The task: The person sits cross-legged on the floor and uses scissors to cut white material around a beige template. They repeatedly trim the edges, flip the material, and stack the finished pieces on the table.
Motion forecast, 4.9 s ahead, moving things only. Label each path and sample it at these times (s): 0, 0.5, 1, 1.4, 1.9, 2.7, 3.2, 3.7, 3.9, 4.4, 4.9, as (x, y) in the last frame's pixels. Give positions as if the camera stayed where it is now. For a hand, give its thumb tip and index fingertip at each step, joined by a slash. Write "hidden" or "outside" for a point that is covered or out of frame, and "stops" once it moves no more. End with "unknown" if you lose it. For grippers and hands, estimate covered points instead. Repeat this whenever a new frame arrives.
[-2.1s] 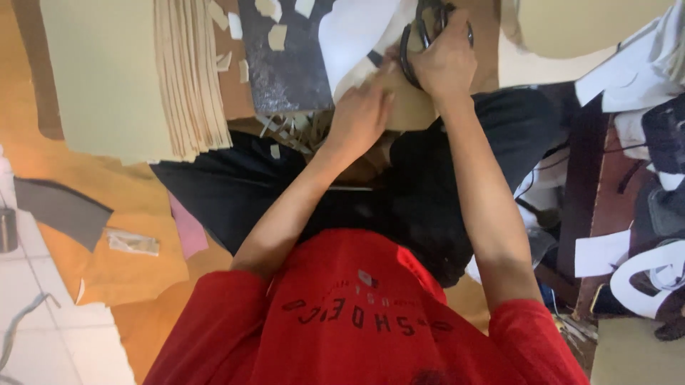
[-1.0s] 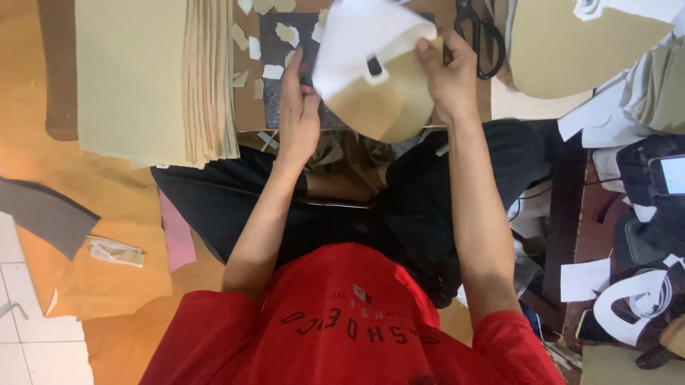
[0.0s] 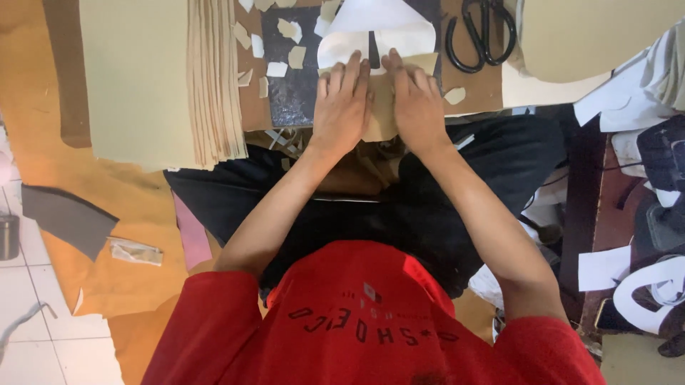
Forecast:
white shoe upper with beige backing: (377, 64) (377, 66) (396, 136) (395, 132) (419, 143) (570, 112) (588, 45) (607, 4) (607, 4) outside outside
left hand: (371, 90)/(365, 63) (355, 130)/(371, 106) (356, 135)/(369, 95) (369, 168)/(378, 112) (382, 179)/(391, 132) (534, 72)/(537, 70) outside outside outside outside outside
right hand: (400, 88)/(388, 58) (403, 149)/(390, 80) (440, 95)/(446, 61) (414, 159)/(412, 101) (427, 181)/(433, 156) (616, 113)/(633, 88) (654, 19)/(656, 13) outside outside (595, 15)/outside (572, 17)/outside

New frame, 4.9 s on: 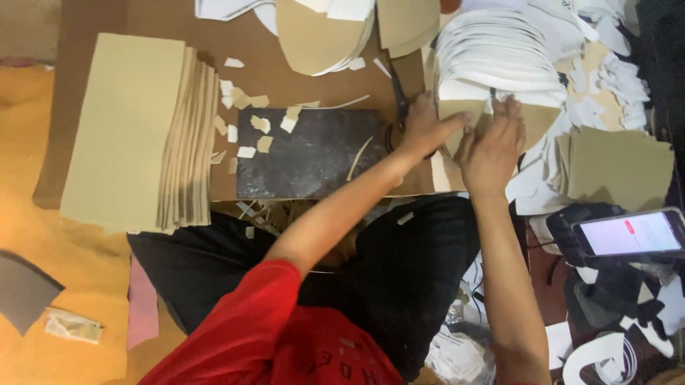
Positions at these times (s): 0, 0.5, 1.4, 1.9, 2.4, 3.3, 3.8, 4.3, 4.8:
black scissors: (401, 107) (401, 112) (361, 127) (375, 119) (365, 126) (336, 215) (339, 215) (390, 170) (344, 219)
white shoe upper with beige backing: (497, 115) (474, 128) stops
white shoe upper with beige backing: (323, 27) (327, 20) (291, 124) (331, 161) (301, 145) (290, 141) (294, 154) (312, 178) (292, 170)
left hand: (468, 112)/(440, 98) (290, 39)/(282, 38) (319, 170)/(325, 157) (309, 194)/(288, 151) (293, 168)/(284, 169) (306, 181)/(294, 155) (313, 188)/(305, 166) (285, 205)/(301, 205) (287, 165)/(267, 136)
right hand: (468, 127)/(498, 99) (401, 146)/(410, 120) (331, 140)/(350, 139) (333, 123)/(339, 124) (372, 126)/(338, 138) (329, 236)/(328, 227) (330, 239)/(331, 226) (344, 191)/(374, 171) (324, 232)/(332, 217)

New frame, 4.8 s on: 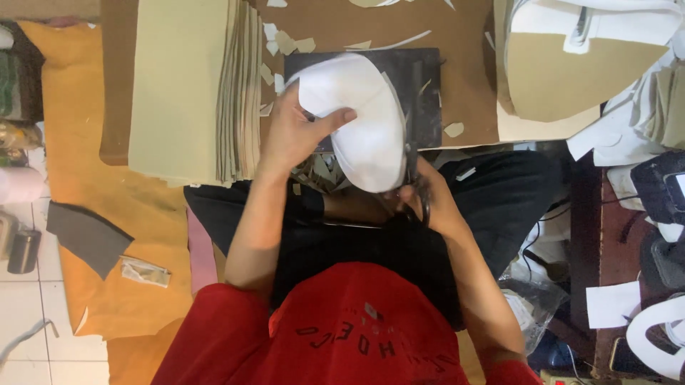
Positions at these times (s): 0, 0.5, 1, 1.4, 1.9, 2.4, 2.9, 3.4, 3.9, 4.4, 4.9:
black scissors: (413, 171) (433, 116) (427, 122) (416, 167) (412, 195) (434, 220) (455, 113) (478, 105) (476, 100) (411, 207) (417, 196)
white shoe upper with beige backing: (359, 118) (379, 109) (361, 134) (355, 143) (360, 155) (373, 153) (340, 112) (359, 117) (372, 100) (367, 102) (388, 101)
left hand: (353, 112)/(328, 81) (378, 104)/(359, 68) (382, 140)/(376, 98) (367, 127)/(375, 96) (373, 138)/(392, 94) (371, 119)/(391, 90) (317, 100)/(351, 81) (276, 98)/(341, 85) (354, 103)/(346, 79) (351, 104)/(342, 80) (370, 101)/(373, 93)
right hand: (389, 185)/(394, 171) (396, 132)/(414, 130) (388, 148)/(412, 144) (426, 194)/(400, 187) (422, 222)/(389, 199) (420, 220)/(406, 194) (403, 141)/(431, 118) (409, 137)/(440, 127) (449, 138)/(473, 124) (437, 228)/(401, 243) (415, 205)/(390, 215)

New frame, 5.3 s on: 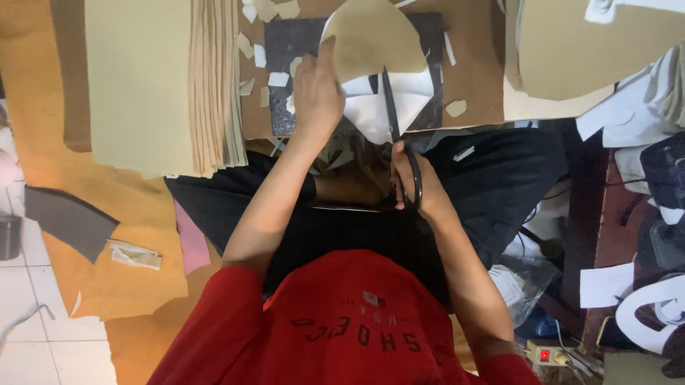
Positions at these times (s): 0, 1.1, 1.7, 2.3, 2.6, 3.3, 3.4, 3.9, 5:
black scissors: (398, 144) (399, 132) (375, 124) (379, 130) (442, 78) (401, 96) (408, 100) (409, 140) (418, 112)
white shoe upper with beige backing: (378, 68) (380, 68) (380, 64) (381, 62) (381, 65) (363, 94) (365, 91) stops
left hand: (322, 83)/(332, 38) (349, 81)/(356, 68) (360, 78)/(358, 75) (356, 72)/(356, 71) (361, 63)/(373, 53) (352, 73)/(369, 72) (366, 77)/(370, 78) (363, 83)/(366, 86) (354, 102)/(358, 94)
right hand: (394, 139)/(394, 182) (398, 140)/(402, 175) (378, 129)/(391, 176) (381, 138)/(390, 174) (421, 91)/(450, 100) (384, 129)/(407, 121) (395, 134)/(413, 128) (444, 141)/(406, 187) (435, 118)/(435, 167)

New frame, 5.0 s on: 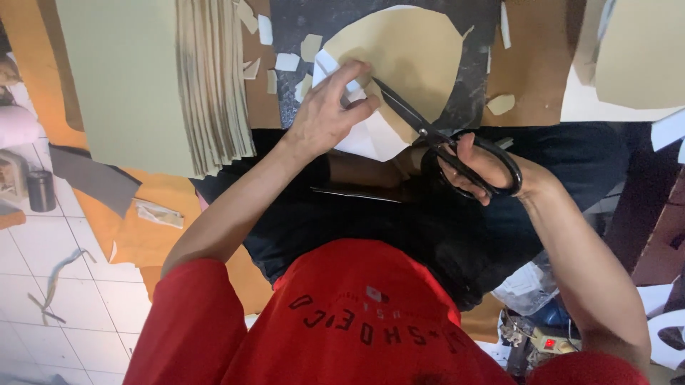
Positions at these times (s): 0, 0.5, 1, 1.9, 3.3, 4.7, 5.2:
black scissors: (439, 141) (504, 125) (526, 14) (463, 26) stops
white shoe upper with beige backing: (387, 80) (379, 88) (379, 88) (393, 113) (542, 146) outside outside
left hand: (367, 101)/(373, 92) (284, 45)/(279, 34) (279, 5)/(273, 25) (334, 121)/(343, 112) (413, 258)/(419, 121) outside outside
right hand: (462, 139)/(455, 184) (485, 120)/(479, 126) (426, 59)/(470, 60) (461, 117)/(421, 129) (463, 222)/(508, 207) outside outside

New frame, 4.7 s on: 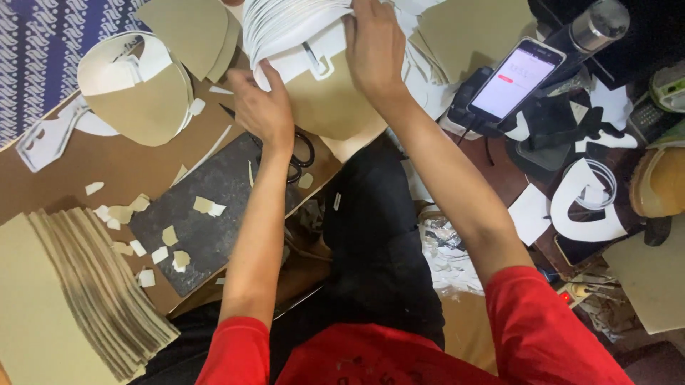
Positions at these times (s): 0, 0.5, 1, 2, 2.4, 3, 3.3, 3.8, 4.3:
black scissors: (287, 150) (287, 150) (287, 150) (296, 140) (299, 140) (288, 164) (302, 147) (318, 269) (324, 252)
white shoe upper with beige backing: (323, 77) (314, 66) (307, 66) (342, 81) stops
white shoe upper with beige backing: (133, 88) (133, 88) (133, 88) (131, 85) (44, 209) (184, 247) (185, 238) (166, 255) (176, 244)
left hand: (261, 67)/(253, 82) (252, 46)/(247, 50) (300, 52)/(239, 61) (98, 104)/(95, 111) (41, 157)/(33, 147) (185, 256)/(209, 239) (179, 247)/(178, 221) (165, 257)/(165, 233) (182, 237)/(187, 229)
right hand: (359, 22)/(356, 8) (348, 6)/(349, 5) (306, 51)/(311, 31) (284, 164)/(291, 148) (238, 190)/(252, 162) (206, 239)/(191, 193) (262, 207)/(271, 191) (291, 307)/(306, 322) (294, 286)/(308, 294)

